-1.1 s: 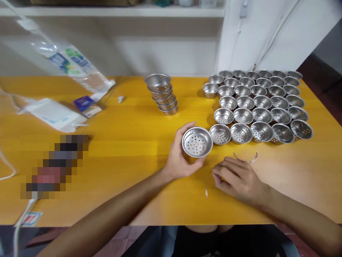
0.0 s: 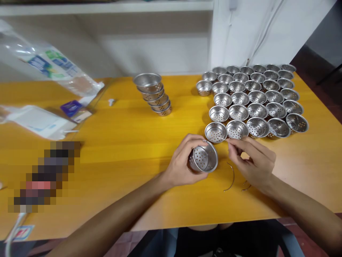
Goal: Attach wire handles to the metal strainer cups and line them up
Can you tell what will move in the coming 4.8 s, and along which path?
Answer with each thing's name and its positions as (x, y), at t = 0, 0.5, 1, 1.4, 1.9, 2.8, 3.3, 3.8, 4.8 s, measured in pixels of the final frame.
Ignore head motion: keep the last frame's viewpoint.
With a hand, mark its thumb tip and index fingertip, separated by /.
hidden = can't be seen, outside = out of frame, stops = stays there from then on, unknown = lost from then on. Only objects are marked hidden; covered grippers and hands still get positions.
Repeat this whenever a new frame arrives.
perforated steel strainer cup: (204, 157) (204, 156) (211, 163) (208, 160) (204, 162) (203, 161) (203, 163) (204, 162) (197, 98)
curved wire handle: (223, 141) (223, 142) (213, 155) (212, 155) (206, 159) (203, 159) (204, 159) (204, 158) hidden
left hand: (209, 168)/(208, 146) (210, 166)/(205, 150) (218, 177)/(219, 156) (218, 178)/(216, 151) (216, 176)/(213, 155) (213, 175)/(211, 155) (214, 176)/(211, 157) (213, 174)/(210, 154) (205, 105)/(194, 89)
right hand: (233, 144)/(226, 143) (233, 145)/(226, 145) (231, 157)/(214, 153) (222, 155)/(209, 156) (208, 171)/(219, 171) (206, 168)/(218, 171) (206, 168)/(218, 173) (208, 167)/(214, 170) (217, 173)/(210, 173)

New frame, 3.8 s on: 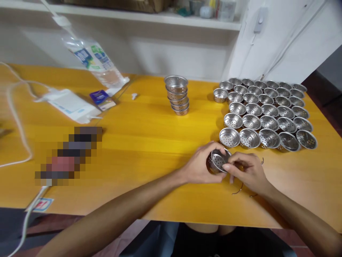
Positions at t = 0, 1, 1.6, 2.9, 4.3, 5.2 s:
perforated steel strainer cup: (219, 161) (215, 103) (220, 104) stops
perforated steel strainer cup: (176, 84) (176, 84) (176, 84) (179, 83) (208, 141) (220, 153)
left hand: (225, 174)/(224, 155) (220, 110)/(213, 95) (221, 109)/(219, 97) (187, 92)/(178, 80) (211, 153)/(210, 132) (219, 169)/(218, 138)
right hand: (223, 167)/(227, 170) (230, 173)/(223, 172) (226, 175)/(219, 176) (240, 168)/(230, 163) (243, 166)/(240, 159) (245, 153)/(238, 149)

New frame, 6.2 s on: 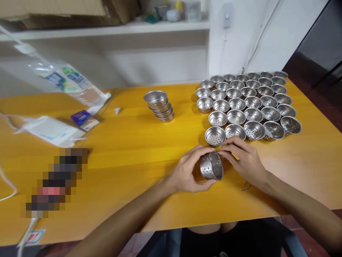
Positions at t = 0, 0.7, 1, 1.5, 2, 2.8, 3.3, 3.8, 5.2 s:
perforated steel strainer cup: (212, 166) (218, 172) (212, 164) (209, 167) (208, 168) (204, 170) (210, 166) (196, 116) (200, 117)
curved wire handle: (218, 152) (220, 160) (215, 159) (211, 164) (211, 166) (208, 167) (212, 163) hidden hidden
left hand: (216, 182)/(216, 151) (217, 184)/(224, 161) (216, 179)/(218, 156) (217, 187)/(217, 164) (214, 188)/(208, 167) (214, 190)/(206, 168) (211, 178)/(208, 166) (203, 122)/(193, 121) (162, 108)/(152, 102)
right hand: (222, 151)/(218, 153) (222, 155)/(217, 156) (221, 163)/(213, 164) (217, 171)/(219, 172) (213, 173)/(220, 177) (214, 177)/(213, 178) (217, 160)/(218, 144) (222, 163)/(215, 164) (235, 158)/(239, 159)

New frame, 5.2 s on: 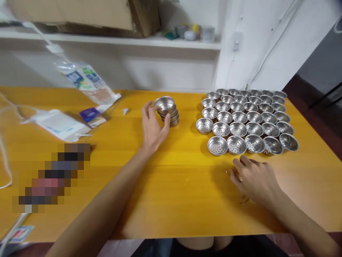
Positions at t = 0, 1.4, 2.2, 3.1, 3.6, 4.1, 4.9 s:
perforated steel strainer cup: (165, 106) (198, 149) (203, 153) (213, 173) (217, 180) (213, 174) (212, 174)
curved wire handle: (229, 172) (224, 165) (222, 160) (219, 162) (219, 172) (217, 171) (215, 170)
left hand: (170, 114)/(162, 108) (205, 160)/(197, 143) (207, 166)/(199, 144) (219, 192)/(219, 159) (221, 195)/(227, 170) (219, 190)/(223, 165) (222, 192)/(220, 167)
right hand: (235, 168)/(239, 170) (235, 166)/(235, 170) (232, 164)/(231, 166) (224, 164)/(218, 160) (226, 167)/(222, 166) (230, 168)/(219, 169) (213, 181)/(224, 183)

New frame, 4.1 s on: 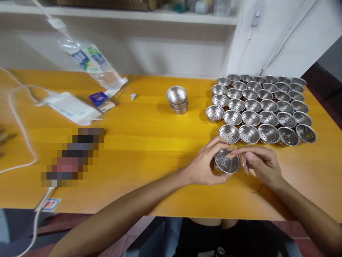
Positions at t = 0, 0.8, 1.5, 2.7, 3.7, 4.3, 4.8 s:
perforated steel strainer cup: (226, 162) (225, 161) (223, 162) (208, 120) (215, 128) stops
left hand: (231, 178)/(236, 153) (233, 179)/(232, 155) (229, 178)/(228, 158) (209, 130)/(210, 118) (212, 138)/(210, 125) (210, 138)/(211, 125) (208, 139)/(210, 124)
right hand: (244, 157)/(233, 157) (226, 169)/(236, 171) (225, 165)/(237, 175) (242, 148)/(239, 150) (230, 168)/(220, 162) (230, 168)/(226, 168) (232, 167)/(227, 167)

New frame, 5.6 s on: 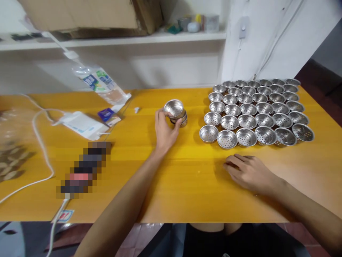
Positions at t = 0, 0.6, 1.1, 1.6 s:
perforated steel strainer cup: (174, 109) (211, 140) (213, 140) (208, 138)
curved wire handle: hidden hidden (230, 165) (224, 171)
left hand: (182, 118)/(171, 116) (210, 150)/(205, 144) (208, 150)/(210, 144) (206, 148)/(207, 139)
right hand: (232, 168)/(228, 169) (231, 168)/(230, 172) (239, 163)/(233, 165) (235, 165)/(231, 167)

